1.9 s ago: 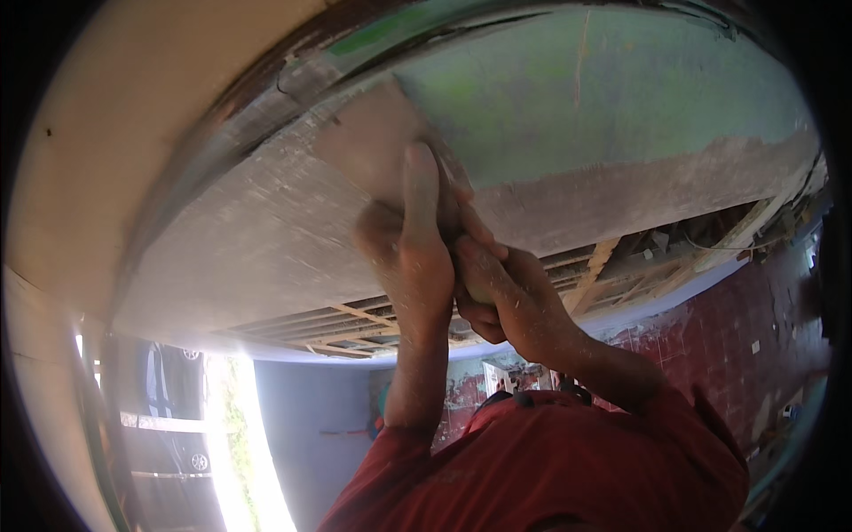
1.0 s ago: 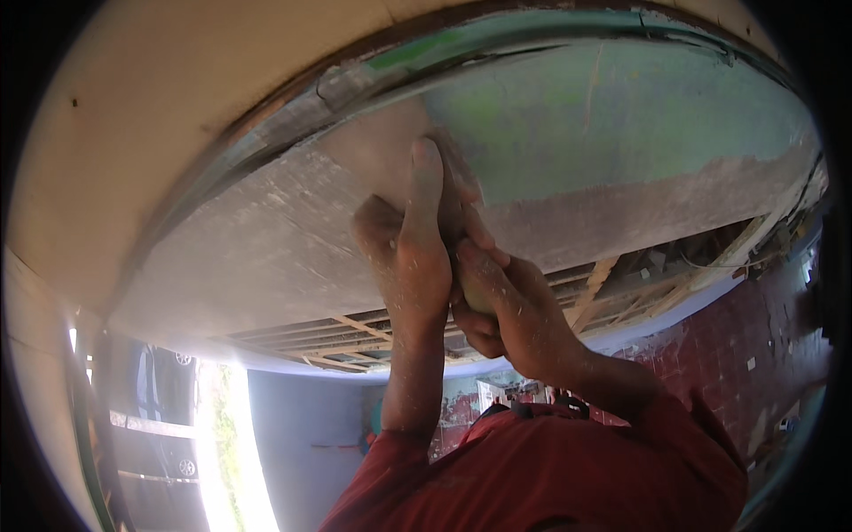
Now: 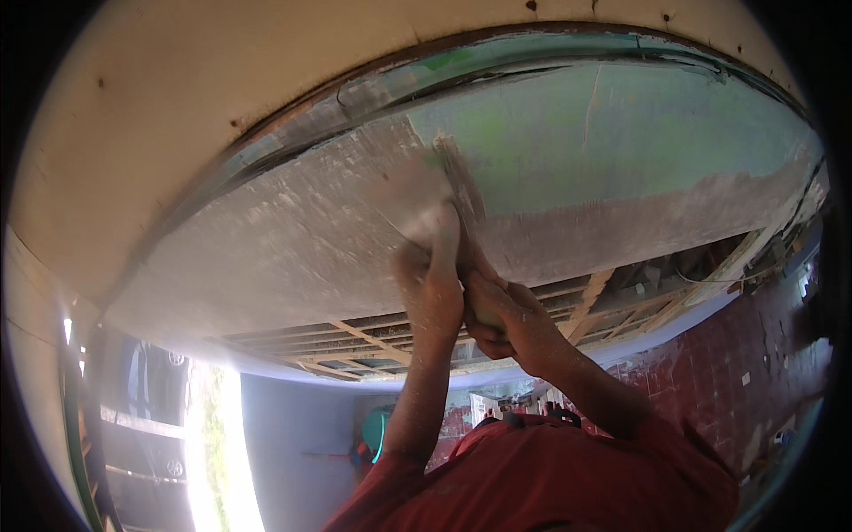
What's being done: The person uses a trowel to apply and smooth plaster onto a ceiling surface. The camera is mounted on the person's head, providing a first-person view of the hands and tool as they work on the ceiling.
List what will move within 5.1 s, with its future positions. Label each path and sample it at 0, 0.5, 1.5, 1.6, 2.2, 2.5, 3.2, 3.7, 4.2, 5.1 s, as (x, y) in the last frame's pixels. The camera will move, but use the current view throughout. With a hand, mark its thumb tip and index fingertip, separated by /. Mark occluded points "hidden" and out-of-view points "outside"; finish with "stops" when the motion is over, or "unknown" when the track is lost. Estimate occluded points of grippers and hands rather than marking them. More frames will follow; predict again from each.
wide metal scraper with yellow-green handle: (437, 226) (489, 300) (477, 274) (478, 271) (466, 257) (468, 265) (446, 225) (438, 226) (415, 170) (430, 211)
left hand: (441, 214)/(465, 251) (456, 263)/(463, 275) (490, 271)/(528, 284) (487, 269)/(526, 290) (481, 257)/(509, 293) (480, 264)/(507, 298) (462, 219)/(495, 260) (448, 217)/(484, 261) (429, 151)/(481, 201) (430, 192)/(479, 241)
right hand: (478, 272)/(468, 311) (527, 324)/(511, 363) (518, 321)/(499, 341) (514, 311)/(495, 329) (508, 299)/(491, 298) (500, 303)/(483, 293) (485, 291)/(465, 311) (478, 285)/(459, 292) (469, 231)/(439, 248) (472, 268)/(445, 270)

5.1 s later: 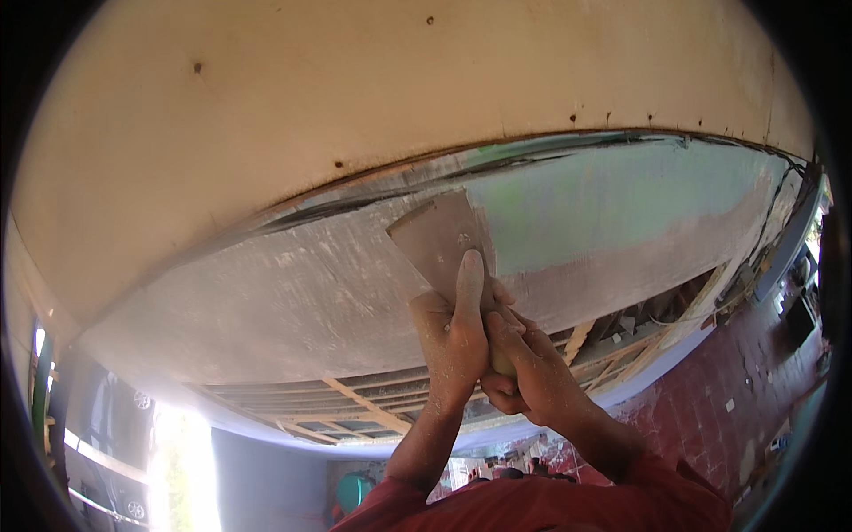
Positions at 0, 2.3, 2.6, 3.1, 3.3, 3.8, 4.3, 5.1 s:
wide metal scraper with yellow-green handle: (455, 266) (462, 280) (455, 263) (452, 229) (466, 281) (464, 284) (464, 291) (465, 265)
left hand: (462, 248)/(497, 290) (473, 264)/(498, 301) (481, 260)/(501, 290) (475, 226)/(497, 272) (480, 265)/(501, 296) (474, 276)/(507, 287) (476, 275)/(498, 296) (482, 244)/(497, 274)
right hand: (491, 313)/(461, 319) (492, 305)/(475, 323) (496, 305)/(470, 313) (497, 283)/(463, 300) (501, 316)/(470, 329) (503, 327)/(480, 346) (486, 386)/(486, 344) (484, 390)/(493, 320)

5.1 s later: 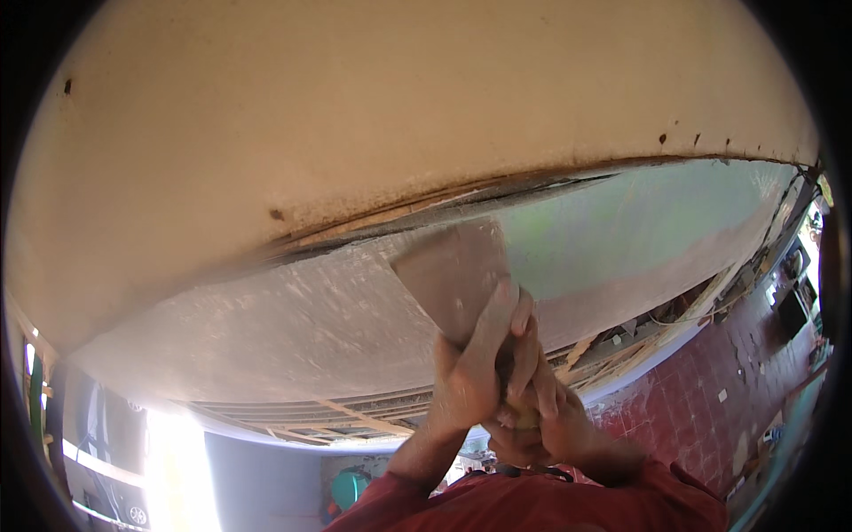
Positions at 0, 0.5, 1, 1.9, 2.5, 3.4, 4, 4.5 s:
wide metal scraper with yellow-green handle: (469, 301) (473, 287) (470, 260) (471, 262) (474, 305) (467, 264) (476, 320) (479, 305)
left hand: (495, 287)/(511, 320) (497, 264)/(511, 293) (509, 246)/(513, 273) (507, 261)/(508, 272) (508, 301)/(512, 279) (489, 285)/(496, 280) (500, 318)/(509, 319) (511, 315)/(515, 334)
right hand: (487, 431)/(500, 360) (485, 425)/(499, 341) (498, 407)/(508, 322) (496, 417)/(511, 329) (504, 390)/(505, 335) (496, 384)/(496, 331) (506, 380)/(499, 367) (496, 414)/(494, 348)

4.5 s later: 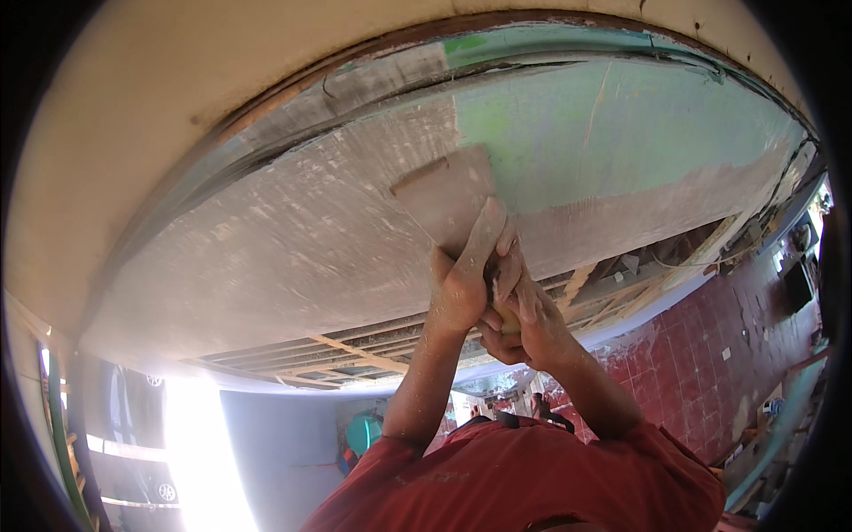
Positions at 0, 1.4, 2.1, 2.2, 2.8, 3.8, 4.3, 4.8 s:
wide metal scraper with yellow-green handle: (461, 226) (476, 272) (464, 232) (470, 239) (471, 272) (459, 214) stops
left hand: (489, 232)/(497, 255) (506, 255)/(508, 284) (493, 240)/(506, 255) (500, 231)/(514, 251) (499, 255)/(504, 283) (488, 210)/(506, 243) (475, 201)/(493, 221) (489, 207)/(501, 217)
right hand: (486, 345)/(482, 275) (511, 307)/(480, 329) (500, 313)/(482, 289) (502, 305)/(480, 287) (518, 291)/(490, 322) (498, 303)/(489, 292) (504, 274)/(492, 318) (490, 305)/(487, 300)

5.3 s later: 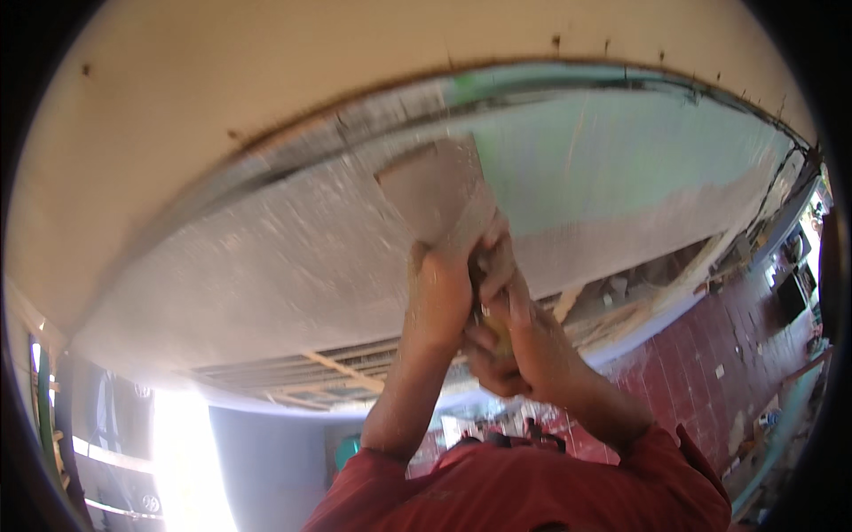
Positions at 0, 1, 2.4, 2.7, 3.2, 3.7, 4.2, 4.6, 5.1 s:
wide metal scraper with yellow-green handle: (450, 223) (612, 390) (484, 308) (491, 292) (492, 303) (474, 295) (480, 301) (480, 298) (477, 281)
left hand: (469, 211)/(479, 224) (394, 426)/(379, 422) (493, 298)/(532, 293) (504, 281)/(537, 291) (525, 315)/(523, 274) (481, 276)/(511, 287) (490, 300)/(518, 321) (492, 290)/(518, 324) (493, 269)/(518, 311)
right hand: (476, 330)/(478, 306) (613, 406)/(627, 412) (522, 341)/(526, 346) (526, 318)/(517, 354) (524, 335)/(522, 340) (516, 334)/(502, 354) (511, 339)/(495, 342) (503, 339)/(491, 336) (502, 327)/(486, 319)

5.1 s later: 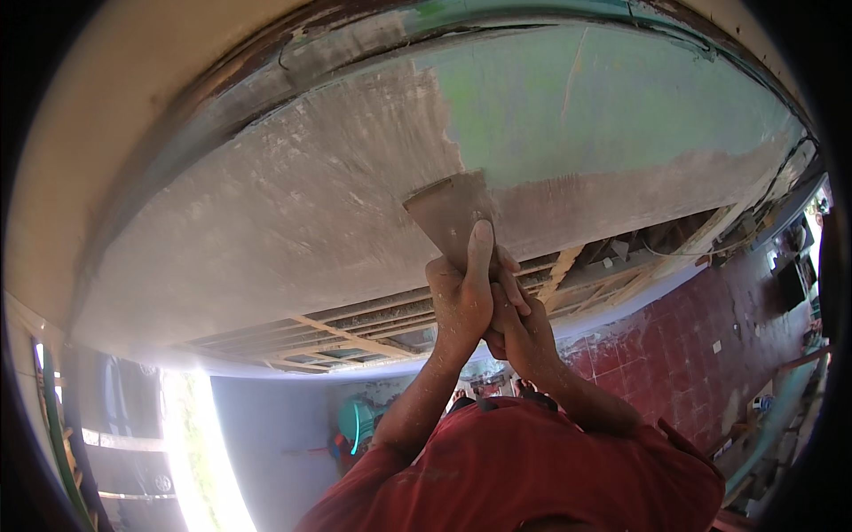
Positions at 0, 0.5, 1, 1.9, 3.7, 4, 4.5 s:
wide metal scraper with yellow-green handle: (465, 239) (468, 226) (468, 250) (470, 246) (444, 228) (435, 225) (411, 170)
left hand: (481, 226)/(509, 273) (488, 214)/(516, 266) (483, 243)/(512, 282) (484, 238)/(511, 274) (448, 205)/(490, 231) (447, 195)/(487, 236) (421, 139)/(477, 190)
right hand: (493, 290)/(476, 280) (497, 297)/(490, 281) (496, 304)/(484, 321) (502, 295)/(488, 321) (484, 279)/(453, 283) (474, 276)/(443, 281) (465, 236)/(426, 257)

